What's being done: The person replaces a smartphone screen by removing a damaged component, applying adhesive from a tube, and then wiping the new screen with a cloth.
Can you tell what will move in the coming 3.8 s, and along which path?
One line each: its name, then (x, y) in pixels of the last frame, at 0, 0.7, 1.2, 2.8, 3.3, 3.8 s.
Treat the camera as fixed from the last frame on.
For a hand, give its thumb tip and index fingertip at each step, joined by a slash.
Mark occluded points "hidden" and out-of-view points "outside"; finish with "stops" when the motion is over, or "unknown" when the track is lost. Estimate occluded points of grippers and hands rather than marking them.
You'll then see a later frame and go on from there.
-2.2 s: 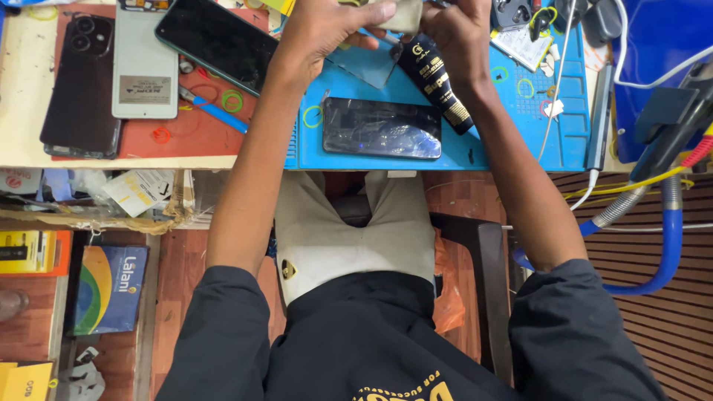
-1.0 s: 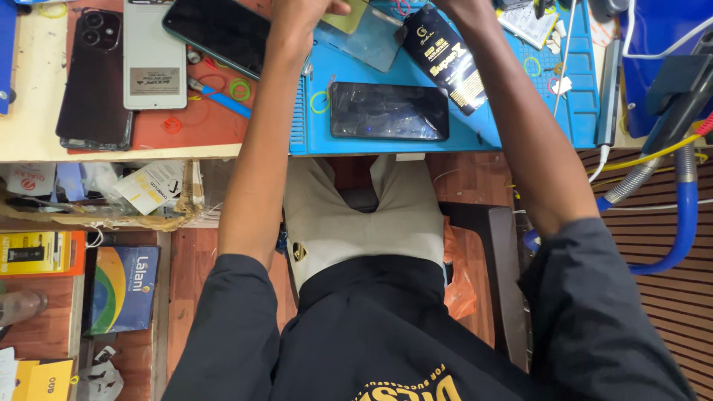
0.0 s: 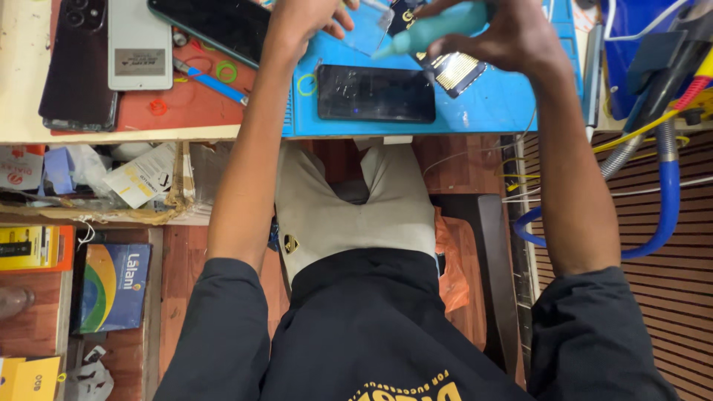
small beige wiping cloth: hidden (366, 9) (364, 8) (345, 1) outside outside
teal squeeze bottle: (440, 27) (438, 43) (451, 39) hidden hidden hidden
left hand: outside/(351, 2) outside/(366, 6) outside/(363, 7) outside outside (397, 4)/(386, 4)
right hand: (439, 56)/(442, 18) (420, 73)/(422, 34) (435, 69)/(435, 30) unknown

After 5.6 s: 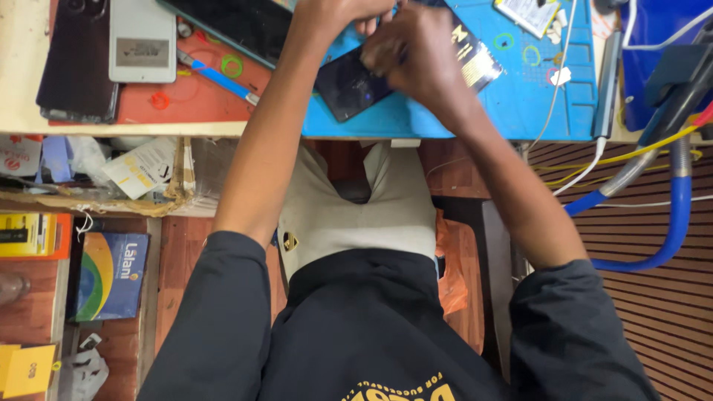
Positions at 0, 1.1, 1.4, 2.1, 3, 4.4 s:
black smartphone: (365, 78) (373, 93) (369, 96) (368, 93) (366, 95) (358, 97)
small beige wiping cloth: (379, 53) (420, 54) (377, 65) (415, 55) (374, 67) (366, 72)
right hand: (391, 58)/(383, 46) (410, 54)/(403, 42) (380, 66)/(370, 54) (410, 53)/(399, 44) (389, 64)/(378, 54) (380, 69)/(368, 62)

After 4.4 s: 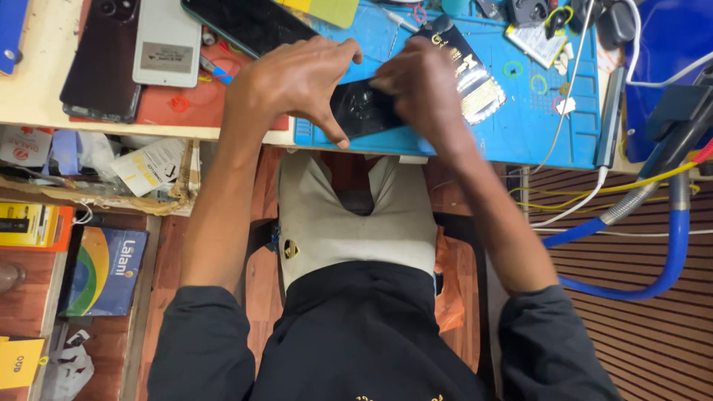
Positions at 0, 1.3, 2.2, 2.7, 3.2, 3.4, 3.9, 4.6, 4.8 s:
black smartphone: (373, 107) (391, 98) (394, 100) (392, 103) (402, 98) (416, 100) (426, 98) (399, 98) (424, 101)
small beige wiping cloth: (382, 84) (447, 106) (412, 116) (408, 119) (354, 126) (347, 95) (352, 93) (349, 124) (347, 82)
left hand: (340, 145)/(351, 59) (337, 132)/(360, 66) (339, 137)/(363, 66) (335, 136)/(363, 67) (334, 139)/(365, 68) (337, 138)/(354, 66) (342, 136)/(366, 41) (339, 136)/(361, 38) (340, 137)/(361, 48)
right hand: (396, 80)/(385, 73) (434, 99)/(441, 92) (425, 126)/(405, 111) (425, 130)/(401, 112) (370, 125)/(350, 119) (361, 99)/(346, 93) (368, 100)/(348, 90) (361, 116)/(349, 110) (354, 90)/(348, 87)

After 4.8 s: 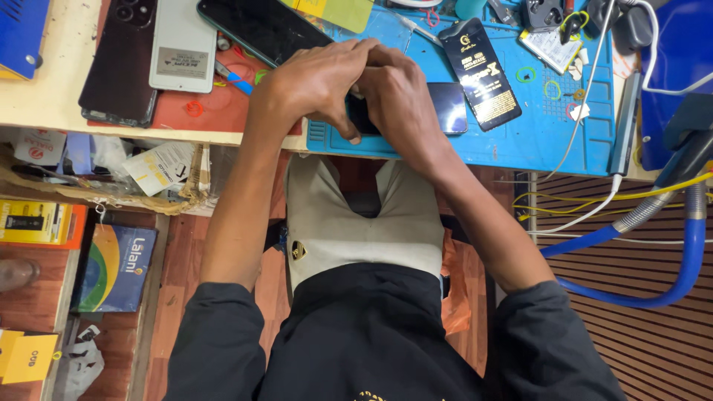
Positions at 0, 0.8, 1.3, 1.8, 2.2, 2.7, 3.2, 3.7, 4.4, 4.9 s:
black smartphone: (432, 108) (434, 107) (435, 108) (432, 106) (435, 108) (403, 112) (401, 110) (401, 112) (399, 109) (406, 106)
small beige wiping cloth: (358, 89) (358, 98) (359, 98) (355, 107) (362, 91) (446, 92) (458, 117) (438, 140) (460, 133) (460, 88)
left hand: (348, 142)/(370, 56) (346, 140)/(376, 50) (344, 144)/(374, 55) (343, 143)/(373, 59) (345, 146)/(369, 47) (344, 144)/(371, 58) (344, 139)/(377, 61) (344, 139)/(370, 78) stops
right hand: (364, 97)/(359, 94) (370, 106)/(358, 99) (370, 104)/(357, 95) (365, 109)/(352, 102) (381, 90)/(364, 79) (452, 87)/(456, 79) (466, 110)/(455, 102) (443, 139)/(434, 131) (467, 130)/(472, 121) (458, 83)/(462, 80)

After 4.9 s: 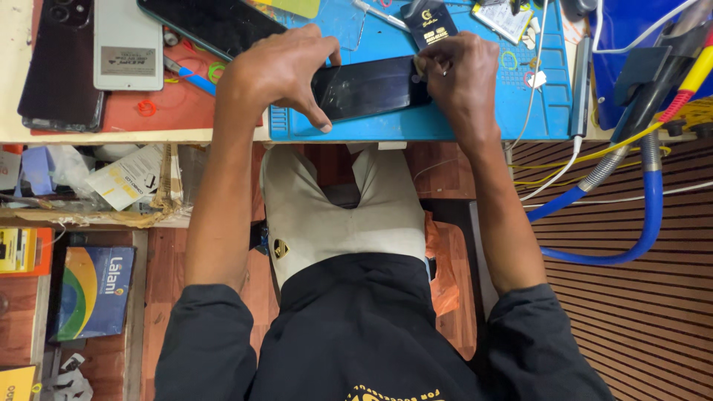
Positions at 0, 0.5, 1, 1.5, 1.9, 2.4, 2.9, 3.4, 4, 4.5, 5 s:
black smartphone: (372, 88) (366, 87) (368, 90) (370, 89) (369, 89) (372, 91) (371, 91) (367, 86) (392, 82) (372, 81) (371, 85)
small beige wiping cloth: (423, 65) (419, 86) (421, 104) (420, 80) (425, 96) (423, 81) (426, 99) (418, 63) (320, 71) (323, 115) (439, 92)
left hand: (323, 130)/(332, 62) (348, 129)/(354, 63) (350, 129)/(352, 66) (351, 126)/(354, 64) (352, 127)/(356, 66) (354, 127)/(357, 67) (354, 128)/(357, 67) (358, 123)/(311, 70) (326, 129)/(303, 24) (320, 130)/(321, 34) (320, 134)/(314, 35)
right hand: (420, 60)/(424, 56) (418, 77)/(422, 74) (423, 92)/(428, 87) (419, 73)/(427, 68) (423, 86)/(431, 81) (420, 73)/(428, 68) (425, 88)/(429, 82) (413, 54)/(413, 47) (326, 63)/(318, 57) (332, 113)/(313, 108) (425, 85)/(424, 77)

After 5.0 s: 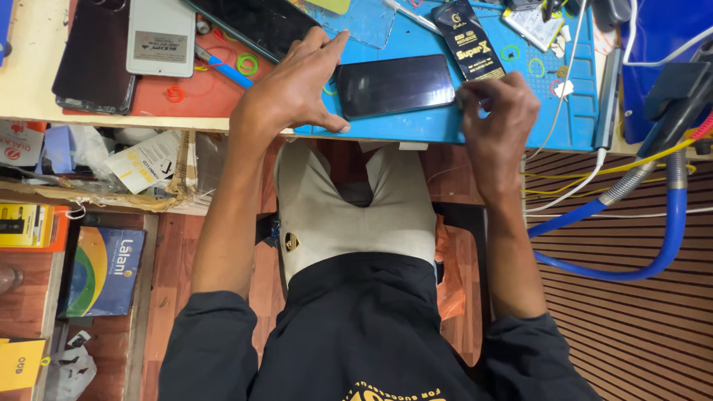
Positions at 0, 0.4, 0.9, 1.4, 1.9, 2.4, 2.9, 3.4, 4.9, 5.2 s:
black smartphone: (396, 86) (389, 87) (393, 88) (392, 90) (382, 91) (381, 91) (382, 95) (394, 92) (402, 99) (402, 99)
small beige wiping cloth: (465, 98) (391, 101) (415, 95) (411, 80) (387, 72) (387, 63) (383, 73) (378, 85) (457, 85) (429, 79)
left hand: (340, 131)/(343, 32) (340, 131)/(343, 31) (339, 133)/(342, 34) (347, 131)/(343, 33) (348, 129)/(344, 30) (349, 130)/(338, 27) (351, 134)/(339, 30) (351, 131)/(340, 27) (381, 98)/(373, 34) (433, 82)/(415, 49)
right hand: (451, 89)/(451, 82) (406, 105)/(394, 90) (415, 103)/(405, 87) (416, 79)/(410, 69) (391, 67)/(395, 57) (389, 62)/(393, 53) (386, 67)/(389, 59) (390, 83)/(383, 71) (472, 72)/(468, 65) (439, 83)/(441, 61)

